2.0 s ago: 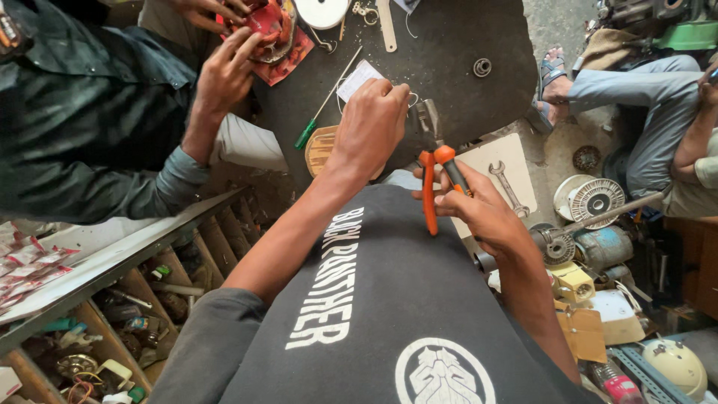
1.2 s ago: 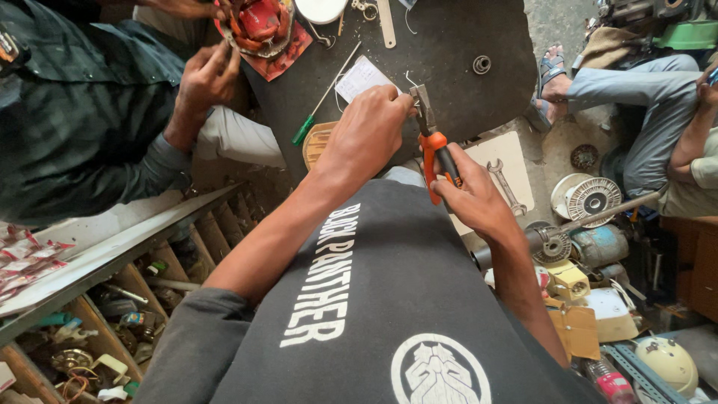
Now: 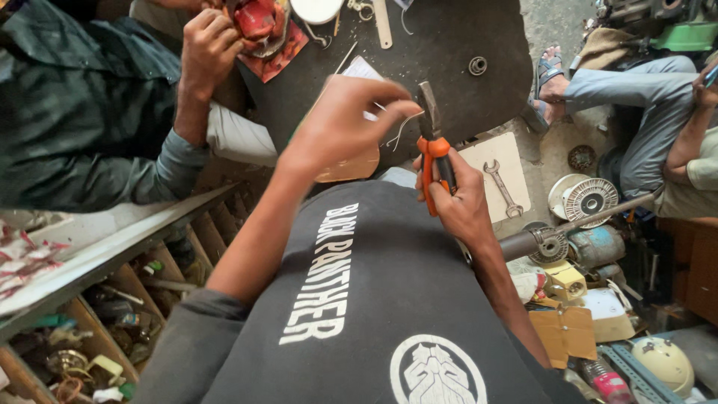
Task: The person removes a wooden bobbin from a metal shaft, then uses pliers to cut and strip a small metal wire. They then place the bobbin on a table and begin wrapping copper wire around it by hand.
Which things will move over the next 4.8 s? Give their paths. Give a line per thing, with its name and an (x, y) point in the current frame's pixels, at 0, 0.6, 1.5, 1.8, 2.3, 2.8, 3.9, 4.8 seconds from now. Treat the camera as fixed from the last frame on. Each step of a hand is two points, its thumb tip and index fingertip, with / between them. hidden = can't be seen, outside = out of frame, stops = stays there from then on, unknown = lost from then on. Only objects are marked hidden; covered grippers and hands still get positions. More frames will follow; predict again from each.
orange-handled pliers: (434, 146) (442, 144) (441, 140) (433, 143) (425, 146) (428, 149) (425, 152) (422, 158)
bunch of short white wire pieces: (401, 123) (419, 121) (427, 104) (420, 110) (411, 114) (413, 117) (403, 97) (397, 108)
left hand: (408, 109)/(408, 96) (411, 94)/(430, 117) (424, 105)/(404, 124) (418, 115)/(392, 119) (410, 119)/(392, 123) (408, 121)/(391, 127) (400, 98)/(401, 102) (394, 108)/(399, 103)
right hand: (438, 184)/(418, 152) (445, 198)/(448, 174) (443, 195)/(425, 153) (436, 198)/(420, 149) (430, 200)/(415, 164) (437, 205)/(422, 172) (433, 198)/(416, 159) (433, 203)/(412, 169)

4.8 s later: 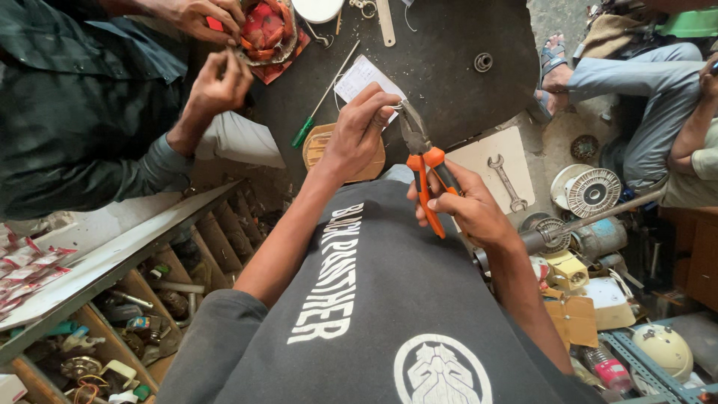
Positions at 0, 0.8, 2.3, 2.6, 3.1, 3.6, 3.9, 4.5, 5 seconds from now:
orange-handled pliers: (424, 157) (434, 141) (455, 131) (475, 129) (487, 101) (493, 73) (486, 63) (519, 45) (518, 49)
bunch of short white wire pieces: (397, 107) (417, 98) (447, 69) stops
long white wire: hidden hidden hidden hidden hidden (191, 330) (201, 328) (204, 317) (202, 316)
left hand: (394, 107)/(399, 102) (404, 113)/(381, 131) (445, 67)/(439, 67) (436, 77)/(442, 56) (334, 97)/(338, 90) (296, 140)/(298, 133) (294, 153)/(296, 144) (285, 169)/(287, 160) (294, 173)/(296, 168)
right hand: (435, 203)/(414, 168) (439, 171)/(433, 156) (462, 154)/(462, 142) (477, 153)/(479, 142) (478, 122)/(492, 111) (474, 94)/(493, 78) (466, 88)/(486, 71) (494, 57)/(519, 42) (495, 82)/(499, 79)

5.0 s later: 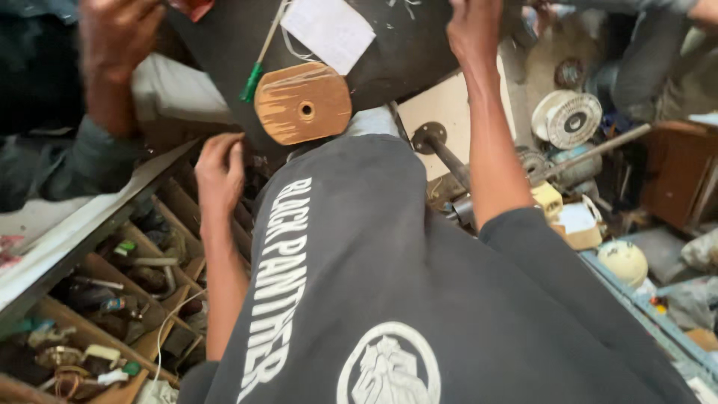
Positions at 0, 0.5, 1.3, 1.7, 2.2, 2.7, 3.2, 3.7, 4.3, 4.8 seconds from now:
oval wooden bobbin end plate: (304, 104) (304, 104) (314, 84) (300, 89) (300, 90) (295, 96) outside outside stops
bunch of short white wire pieces: (406, 4) (406, 4) (406, 4) outside outside (351, 11) stops
left hand: (236, 146)/(238, 138) (255, 176)/(254, 168) (306, 129)/(295, 65) (295, 145)/(268, 79) (288, 152)/(248, 92) (286, 139)/(269, 68) (254, 86)/(224, 46) (287, 126)/(269, 91) (280, 122)/(263, 86) (284, 114)/(283, 96)
right hand: (459, 2)/outside (463, 86)/(475, 85) (425, 34)/(431, 13) outside (369, 3)/outside (325, 104)/(314, 52) (386, 26)/(384, 0) (409, 29)/(432, 12) (292, 112)/(285, 87) (297, 117)/(302, 95)

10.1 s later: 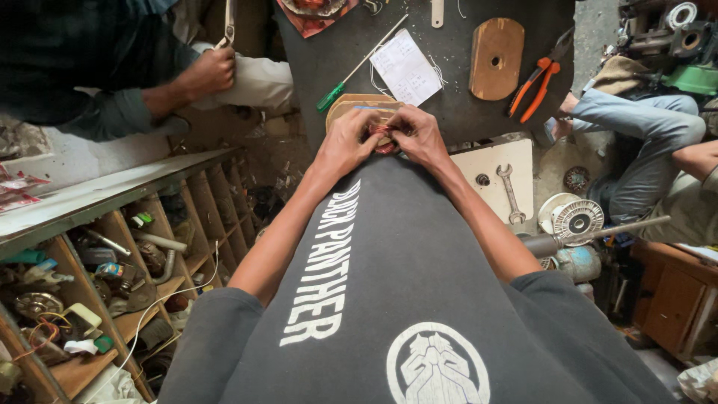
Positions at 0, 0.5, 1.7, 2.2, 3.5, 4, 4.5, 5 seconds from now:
short white wire tie: hidden hidden hidden hidden (448, 64) (434, 93) (386, 138) (383, 118)
left hand: (379, 135)/(377, 117) (383, 117)/(379, 116) stops
right hand: (394, 132)/(391, 125) (394, 125)/(396, 117) (454, 69)/(459, 66) (446, 80)/(450, 77) (450, 65)/(454, 64) (441, 83)/(446, 76) (394, 134)/(400, 133) (381, 126)/(390, 134)

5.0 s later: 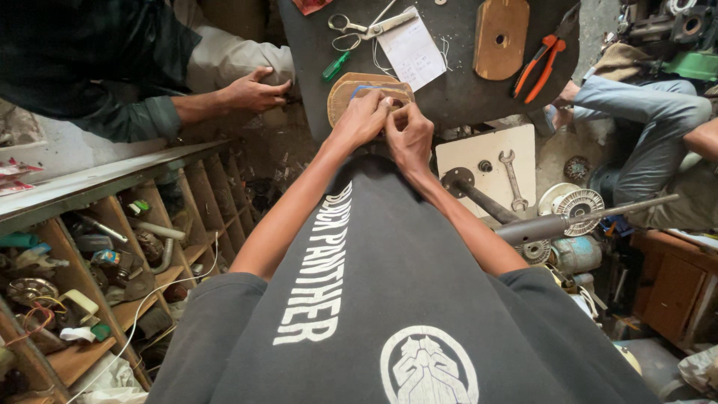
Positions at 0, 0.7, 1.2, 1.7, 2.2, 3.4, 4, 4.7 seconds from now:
short white wire tie: (390, 103) hidden hidden (401, 108) (400, 126) hidden hidden hidden
left hand: (387, 98)/(382, 101) (384, 96)/(383, 92) (380, 106)/(382, 100) (388, 128)/(385, 110) (385, 108)/(383, 104) stops
right hand: (389, 110)/(397, 119) (389, 110)/(394, 109) (391, 96)/(396, 93) (396, 85)/(402, 84) (412, 113)/(418, 116) (390, 127)/(400, 130) (396, 108)/(400, 102) (394, 117)/(390, 104)

